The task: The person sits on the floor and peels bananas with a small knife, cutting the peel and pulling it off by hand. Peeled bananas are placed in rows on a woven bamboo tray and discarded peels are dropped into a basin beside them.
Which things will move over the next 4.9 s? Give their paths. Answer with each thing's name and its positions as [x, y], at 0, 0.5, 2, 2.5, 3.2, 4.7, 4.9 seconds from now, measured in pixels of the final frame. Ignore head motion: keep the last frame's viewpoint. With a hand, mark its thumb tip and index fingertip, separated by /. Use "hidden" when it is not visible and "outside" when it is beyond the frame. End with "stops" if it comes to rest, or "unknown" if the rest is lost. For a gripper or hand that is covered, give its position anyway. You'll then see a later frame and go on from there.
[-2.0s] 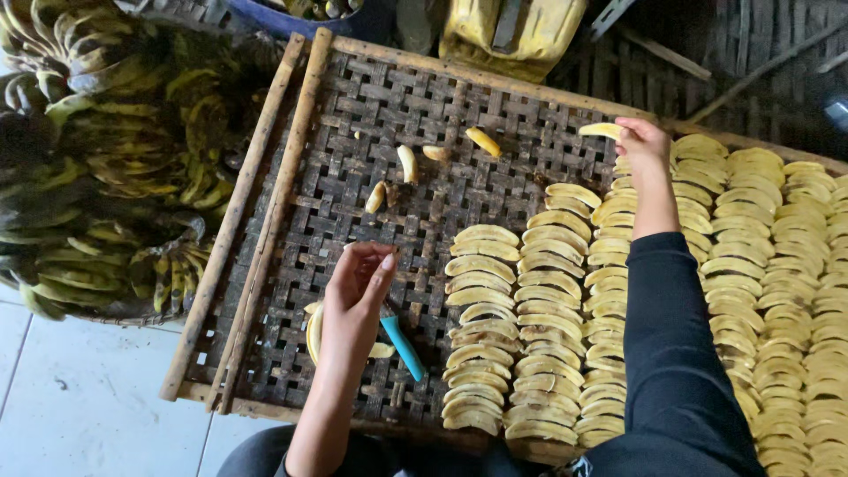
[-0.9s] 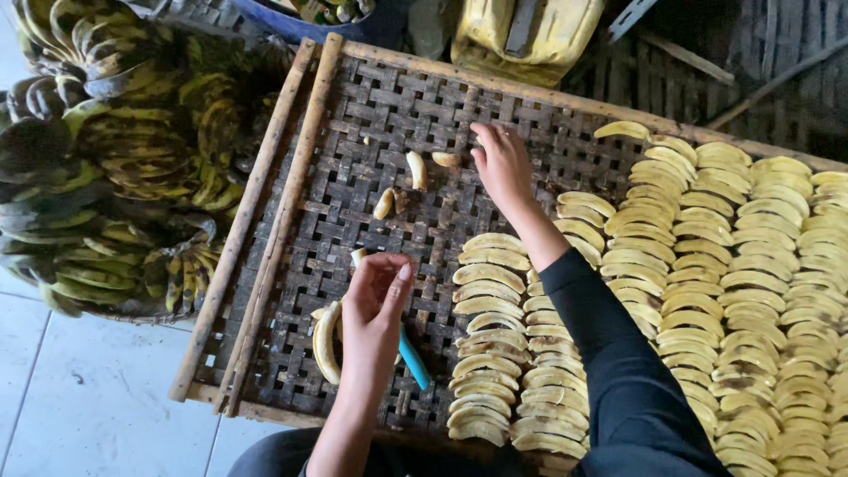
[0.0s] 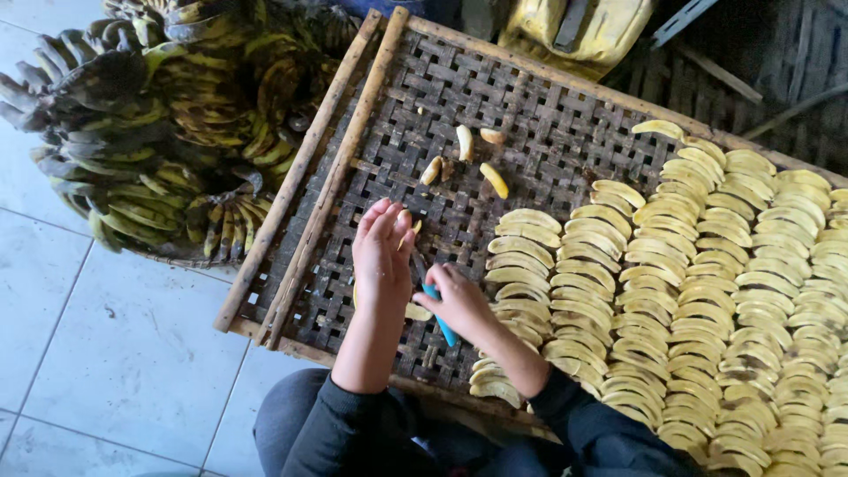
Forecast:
curved banana slice: hidden hidden [441, 226] [549, 164] stops
left hand: [391, 211]/[386, 204] [392, 196]/[395, 194] [391, 171]/[398, 174] [396, 168]/[404, 172] [398, 166]/[406, 170] [408, 164]/[414, 166] [407, 165]/[413, 167]
right hand: [416, 297]/[433, 283] [366, 279]/[376, 244] [435, 222]/[430, 214] [557, 146]/[553, 141] [400, 269]/[406, 253] [550, 160]/[554, 144] [547, 158]/[549, 146]

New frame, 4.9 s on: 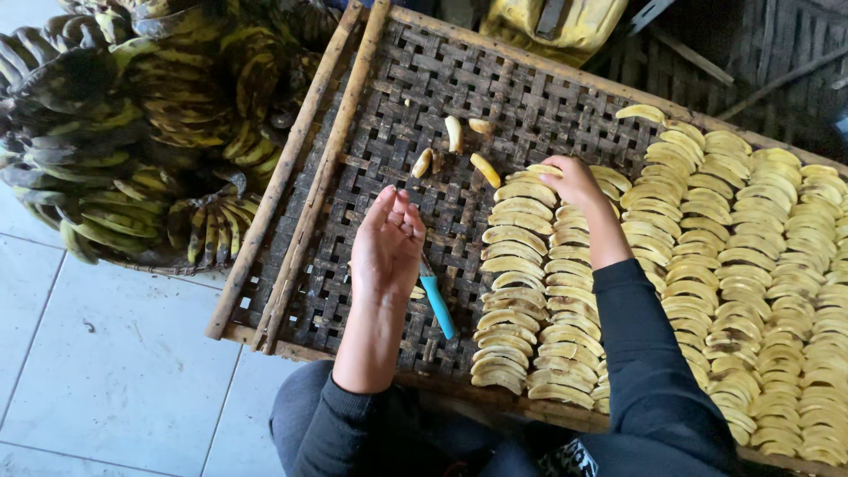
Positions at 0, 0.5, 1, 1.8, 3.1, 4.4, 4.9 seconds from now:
curved banana slice: [543, 170] [521, 161] [532, 164] stops
curved banana slice: [416, 293] [416, 293] [416, 293] [465, 193] [537, 151] stops
left hand: [386, 191]/[392, 193] [380, 190]/[387, 191] [372, 189]/[377, 187] stops
right hand: [530, 168]/[532, 154] [501, 149]/[502, 145] [431, 201]/[431, 198] [483, 183]/[481, 179] [391, 231]/[390, 210] [408, 206]/[404, 192] [457, 170]/[459, 164]

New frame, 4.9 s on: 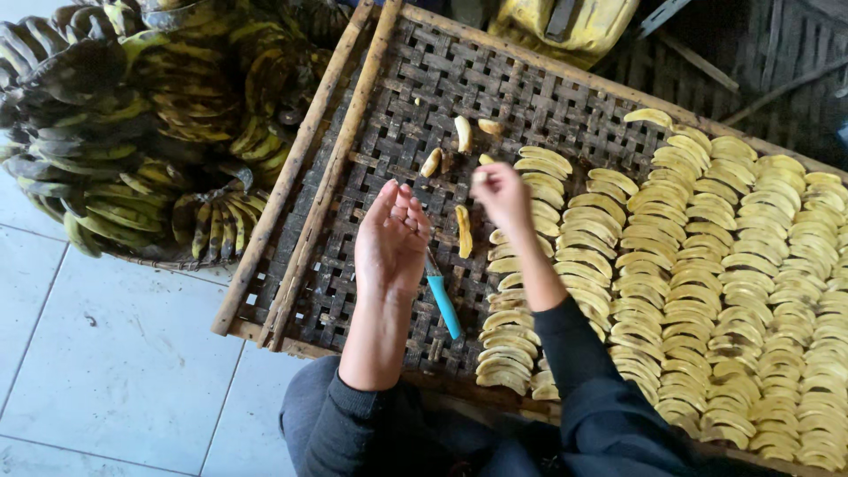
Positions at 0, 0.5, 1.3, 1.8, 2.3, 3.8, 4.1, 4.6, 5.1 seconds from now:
bruised banana piece: [432, 162] [432, 162] [432, 162] [436, 159] [449, 221] [574, 201] [585, 179] stops
tiny banana bit: [480, 176] [586, 171] stops
left hand: [388, 188]/[394, 185] [392, 185]/[399, 186] [383, 188]/[388, 185] [398, 196]/[403, 194] [421, 195]/[445, 186] [512, 218]/[487, 190] [506, 209]/[474, 181] [492, 207]/[467, 183] [489, 208]/[469, 189]
right hand: [468, 172]/[470, 165] [576, 153]/[580, 145] [460, 158]/[462, 147] [425, 156]/[435, 135] [462, 230]/[454, 210] [556, 206]/[570, 189] [574, 180]/[582, 153] [571, 174]/[571, 165] [574, 163]/[584, 155]

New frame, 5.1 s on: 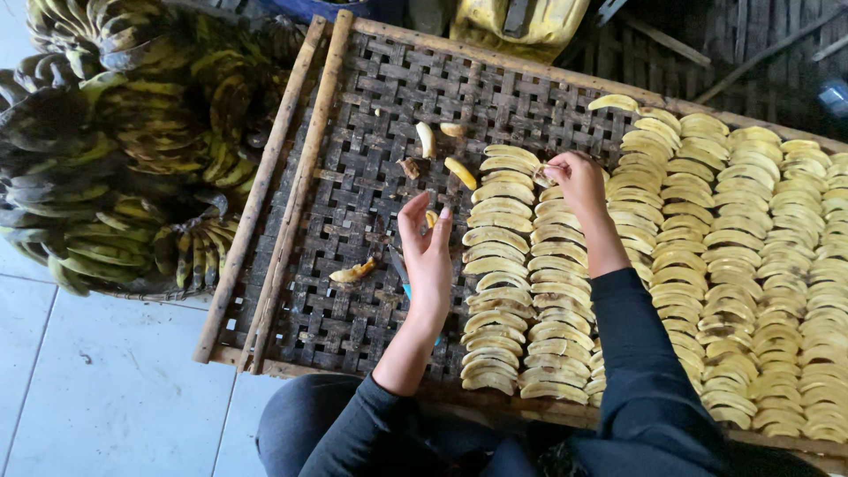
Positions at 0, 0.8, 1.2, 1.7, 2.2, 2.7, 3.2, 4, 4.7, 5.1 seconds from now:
yellow banana piece: [461, 172] [461, 172] [461, 172] [461, 172] [455, 163] [475, 215] [468, 232] [460, 252] [490, 279] [581, 163]
left hand: [446, 214]/[427, 197] [444, 215]/[438, 204] [443, 217]/[438, 208] [414, 215]/[406, 206] [391, 216]/[381, 209] [446, 211]/[465, 204] [438, 216]/[455, 212] [466, 228]/[448, 201] [483, 238]/[486, 221] [469, 224]/[468, 207]
right hand: [535, 160]/[544, 151] [533, 157]/[543, 155] [605, 113]/[607, 119] [606, 119]/[604, 107] [441, 167]/[448, 147] [470, 224]/[474, 199] [483, 249]/[482, 222] [465, 249]/[464, 225] [487, 265]/[483, 245] [572, 162]/[583, 145]

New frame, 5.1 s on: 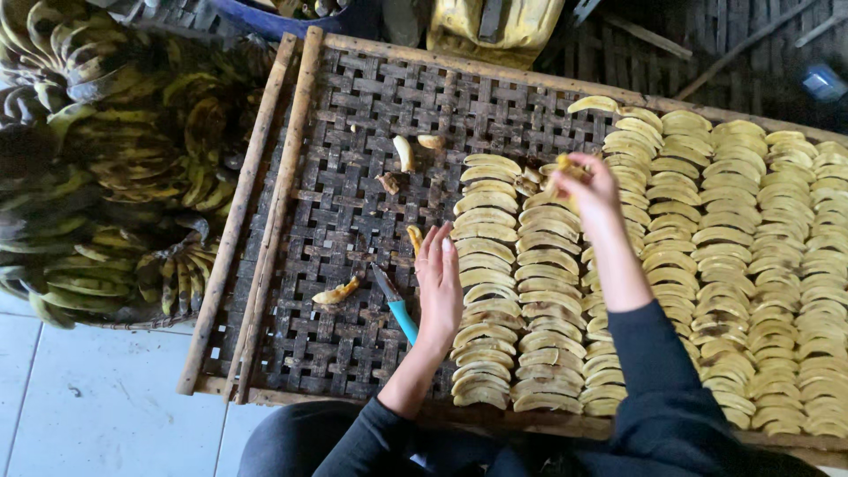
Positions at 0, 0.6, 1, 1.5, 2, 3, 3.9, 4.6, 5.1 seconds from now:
yellow banana piece: [562, 172] [610, 112] [611, 110] [607, 119] stops
pale banana piece: [403, 154] [403, 154] [403, 154] [403, 154] [410, 170] [396, 220] stops
orange-yellow banana strip: [415, 238] [415, 238] [415, 238] [415, 238] [415, 238] [522, 170] [561, 159] stops
browned banana sliver: [335, 293] [335, 293] [335, 293] [335, 293] [335, 293] [335, 293] hidden hidden [538, 162]
left hand: [449, 245]/[448, 226] [443, 234]/[443, 217] [447, 236]/[446, 221] [412, 239]/[409, 233] [360, 237]/[350, 234] [359, 242]/[353, 239] [322, 241]/[314, 235] [294, 248]/[292, 234] [313, 242]/[313, 233]
right hand: [553, 173]/[564, 154] [609, 86]/[629, 77] [590, 107]/[607, 105] [448, 141]/[450, 133] [398, 172]/[405, 152] [516, 154]/[504, 157] [423, 203]/[428, 200] [336, 288]/[330, 264] [539, 142]/[533, 131]

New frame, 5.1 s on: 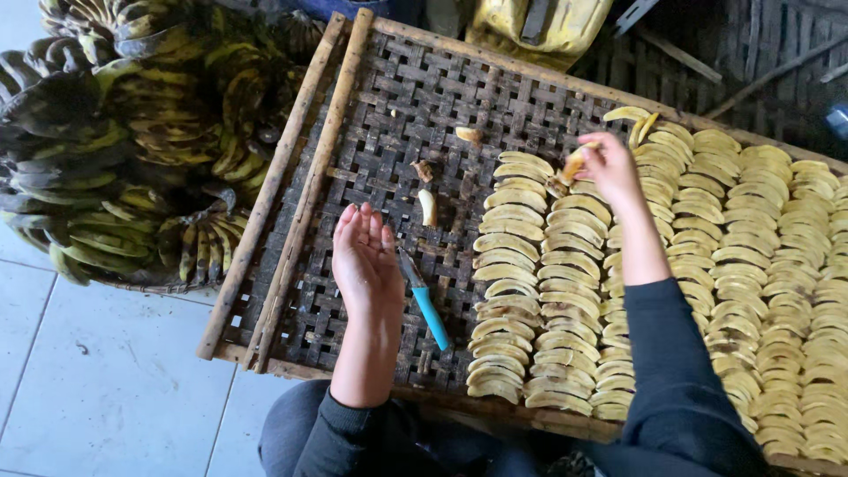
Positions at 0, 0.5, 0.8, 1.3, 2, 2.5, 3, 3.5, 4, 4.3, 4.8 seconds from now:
pale banana piece: [428, 207] [428, 207] [428, 207] [415, 223] [443, 235] [471, 241] [614, 131] [606, 137] [608, 131] hidden hidden
short banana end piece: [468, 134] [468, 134] [468, 134] [468, 134] [468, 134] [468, 134] [468, 134] [468, 134] [464, 132] [589, 109] hidden
browned banana sliver: [574, 163] [585, 156] [593, 151] [593, 151] [593, 151] [593, 151] [593, 151] [593, 151] [593, 151] hidden hidden
left hand: [351, 218]/[351, 209] [361, 216]/[361, 208] [362, 217]/[362, 211] [397, 210]/[409, 200] [424, 213]/[442, 209] [453, 214]/[436, 187] [452, 212]/[432, 190] [450, 212]/[435, 192] [422, 218]/[414, 211] stops
right hand: [578, 143]/[573, 132] [594, 130]/[602, 120] [474, 170]/[476, 173] [430, 239]/[426, 220] [449, 240]/[447, 215] [471, 246]/[468, 216] [595, 130]/[605, 90] [599, 118]/[596, 113] [456, 133]/[461, 118] [576, 96]/[586, 91] [590, 91]/[582, 80]

